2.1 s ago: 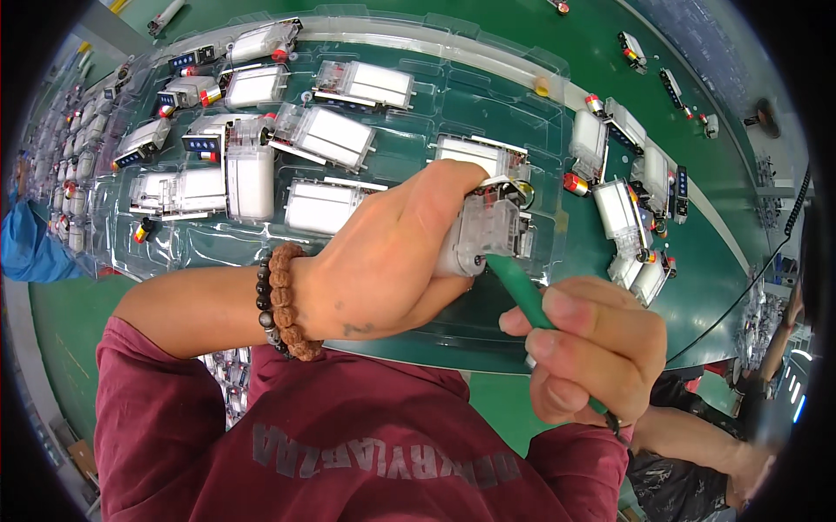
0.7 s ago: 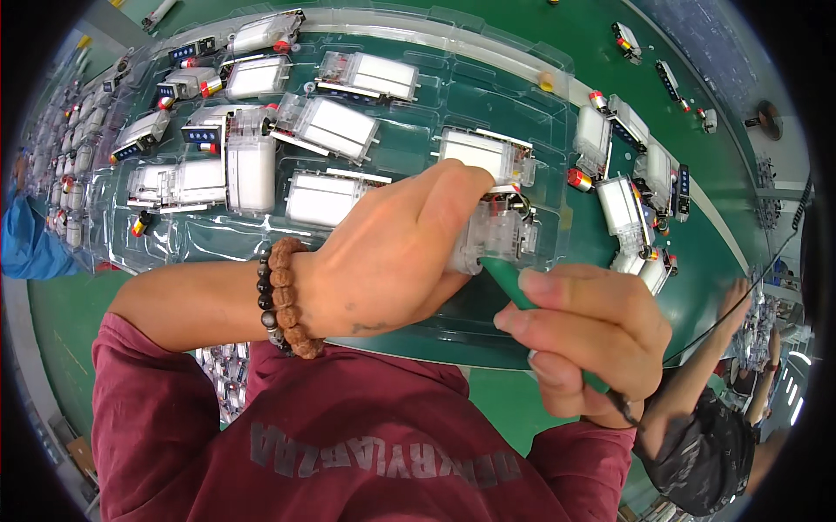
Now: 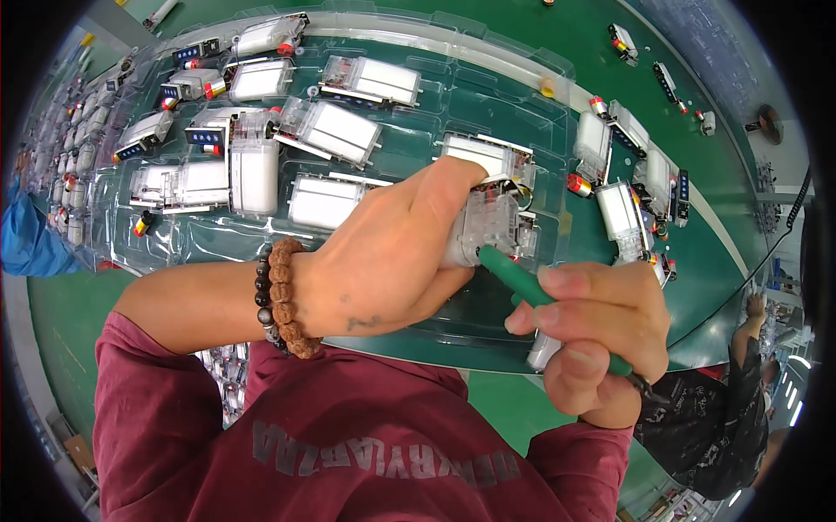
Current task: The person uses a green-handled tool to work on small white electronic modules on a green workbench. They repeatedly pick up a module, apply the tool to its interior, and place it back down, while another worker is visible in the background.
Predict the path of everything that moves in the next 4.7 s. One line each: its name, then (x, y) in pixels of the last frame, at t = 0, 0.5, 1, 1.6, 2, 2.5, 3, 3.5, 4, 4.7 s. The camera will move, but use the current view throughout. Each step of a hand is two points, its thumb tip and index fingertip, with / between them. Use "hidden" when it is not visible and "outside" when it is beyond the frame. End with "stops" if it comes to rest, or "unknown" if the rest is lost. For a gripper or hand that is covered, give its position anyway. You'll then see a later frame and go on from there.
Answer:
green-handled cutting pliers: (559, 317) (572, 311) (646, 287) (647, 264) (628, 262) (619, 253) (656, 255) (597, 260) (622, 247) (627, 279)
white module with clear housing: (477, 228) (483, 224) (490, 217) hidden outside outside stops
white module with clear housing: hidden hidden hidden outside outside outside (581, 4) (565, 259) (538, 209) (492, 238)
left hand: (459, 257)/(493, 172) (455, 260)/(478, 180) (482, 256)/(494, 168) (423, 56)/outside outside outside (565, 18)/(526, 21) (527, 94)/(520, 169) (516, 206)/(540, 184) (482, 247)/(483, 209)
right hand: (530, 345)/(542, 318) (563, 321)/(554, 298) (696, 284)/(643, 269) (692, 244)/(647, 233) (657, 234)/(610, 229) (631, 225)/(589, 233) (683, 234)/(629, 210) (521, 245)/(548, 192) (584, 213)/(601, 162) (555, 246)/(586, 183)

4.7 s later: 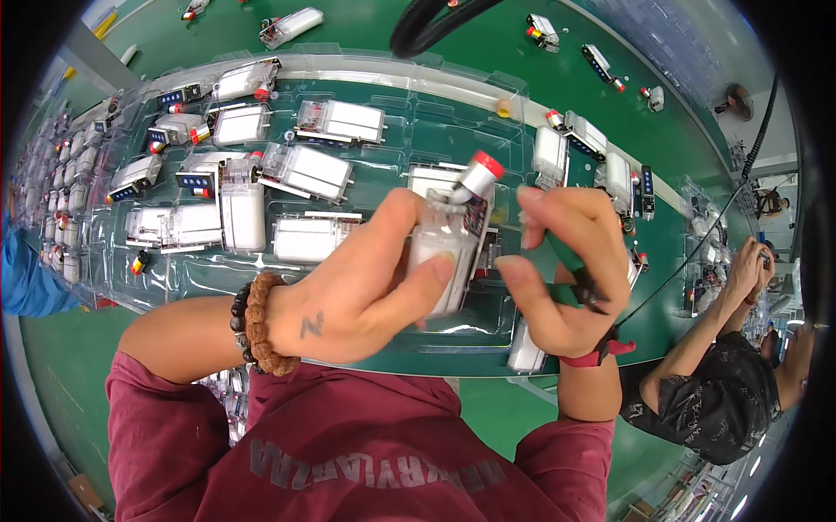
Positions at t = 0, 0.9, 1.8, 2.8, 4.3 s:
green-handled cutting pliers: (575, 278) (565, 313) (536, 331) (523, 335) (506, 331)
left hand: (443, 265)/(442, 231) (450, 301)/(458, 217) (440, 299)/(461, 206) (433, 298)/(443, 205) (432, 296)/(440, 204)
right hand: (508, 257)/(526, 199) (493, 273)/(503, 257) (476, 285)/(478, 260) (476, 291)/(466, 256) (471, 297)/(471, 252)

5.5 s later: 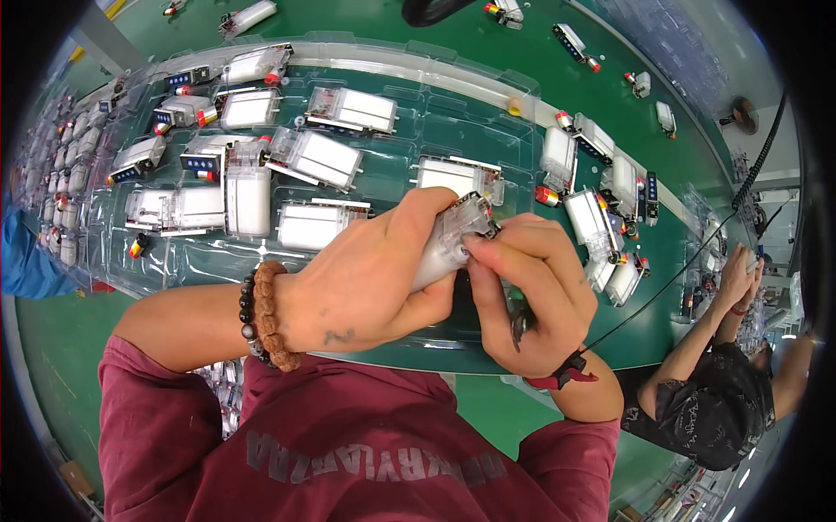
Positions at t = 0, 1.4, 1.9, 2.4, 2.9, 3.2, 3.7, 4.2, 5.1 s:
green-handled cutting pliers: (521, 320) (492, 332) (516, 330) (519, 327) (526, 330) (516, 330) (507, 336) (511, 335) (513, 332)
right hand: (473, 277)/(475, 243) (481, 306)/(476, 248) (475, 281)/(472, 248) (477, 293)/(467, 256) (480, 273)/(481, 246) (480, 280)/(476, 252) (476, 305)/(471, 258) (473, 300)/(475, 258) (470, 294)/(472, 259)

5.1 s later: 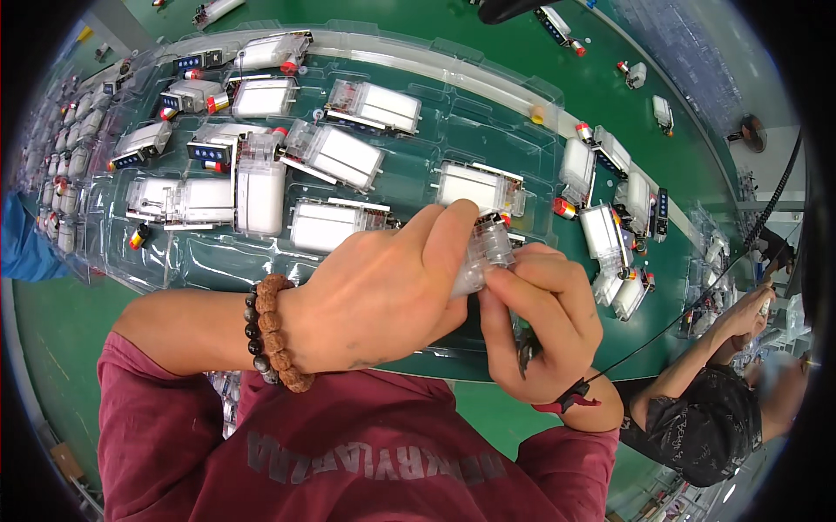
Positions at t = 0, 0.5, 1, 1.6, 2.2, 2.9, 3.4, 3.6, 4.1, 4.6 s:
green-handled cutting pliers: (528, 346) (512, 341) (504, 340) (517, 334) (544, 318) (528, 330) (529, 342) (518, 339) (525, 340) (527, 341)
white module with clear housing: (478, 258) (477, 252) (478, 252) (481, 247) (515, 242) (502, 242) (483, 251) stops
left hand: (448, 292)/(460, 213) (443, 297)/(461, 198) (446, 294)/(455, 210) (454, 283)/(453, 222) (492, 281)/(483, 217) (462, 290)/(473, 210) (453, 292)/(468, 208) stops
right hand: (486, 304)/(494, 273) (483, 296)/(491, 262) (484, 308)/(491, 266) (493, 322)/(491, 270) (533, 273)/(529, 252) (504, 300)/(504, 257) (497, 297)/(504, 263) (498, 319)/(502, 266) (493, 306)/(497, 269) (497, 290)/(506, 265)

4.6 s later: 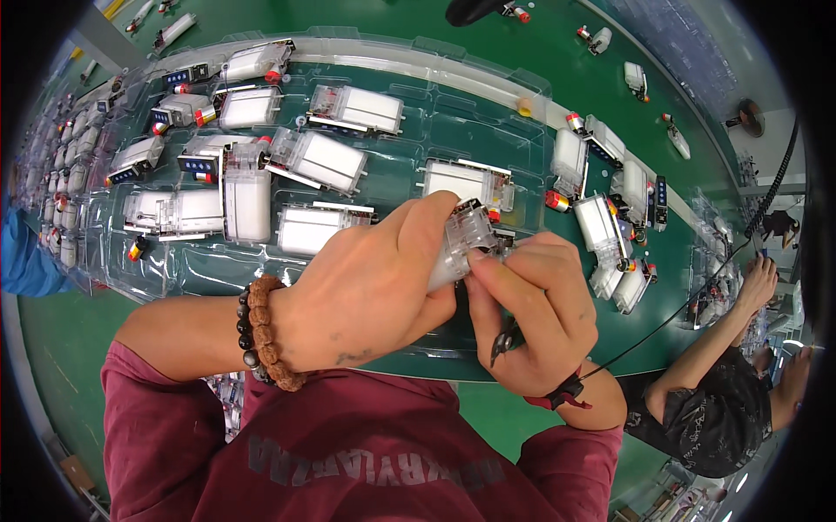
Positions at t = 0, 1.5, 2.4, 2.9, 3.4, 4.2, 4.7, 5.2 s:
green-handled cutting pliers: (508, 339) (593, 356) (533, 364) (539, 356) (542, 357) (527, 367) (526, 365) (513, 359)
white module with clear housing: (458, 245) (468, 261) (470, 277) (469, 276) (471, 277) (479, 274) (482, 260) (477, 262)
left hand: (434, 287)/(443, 203) (453, 292)/(482, 216) (461, 307)/(492, 237) (462, 305)/(492, 239) (461, 308)/(492, 238) (458, 319)/(478, 222) (461, 310)/(467, 215) (452, 308)/(468, 209)
right hand: (477, 287)/(481, 261) (713, 309)/(623, 351) (499, 328)/(501, 272) (491, 311)/(494, 271) (498, 312)/(496, 276) (496, 343)/(489, 281) (489, 331)/(485, 283) (487, 323)/(487, 278)

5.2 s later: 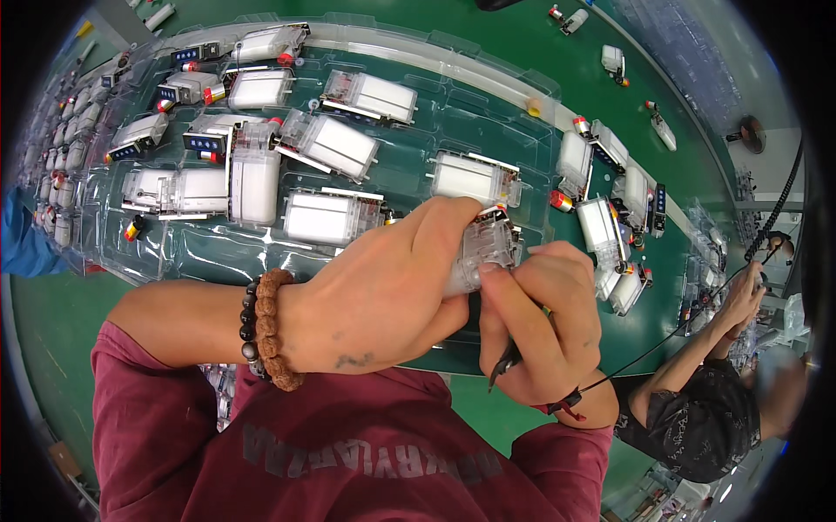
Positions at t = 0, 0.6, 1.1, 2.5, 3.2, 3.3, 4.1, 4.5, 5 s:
green-handled cutting pliers: (512, 352) (503, 351) (499, 354) (521, 338) (615, 344) (622, 347) (573, 326) (560, 341) (571, 337)
white module with clear housing: (479, 254) (478, 249) (480, 245) (474, 233) (468, 248) (476, 254) (475, 261) stops
left hand: (451, 301)/(473, 202) (445, 298)/(462, 203) (447, 292)/(459, 198) (452, 277)/(457, 190) (440, 282)/(469, 205) (447, 283)/(480, 208) (450, 299)/(472, 216) stops
right hand: (485, 316)/(490, 270) (488, 336)/(482, 269) (480, 340)/(481, 271) (479, 294)/(478, 264) (630, 369)/(601, 310) (710, 374)/(647, 337) (616, 356)/(558, 314) (533, 383)/(531, 334) (618, 368)/(563, 322)

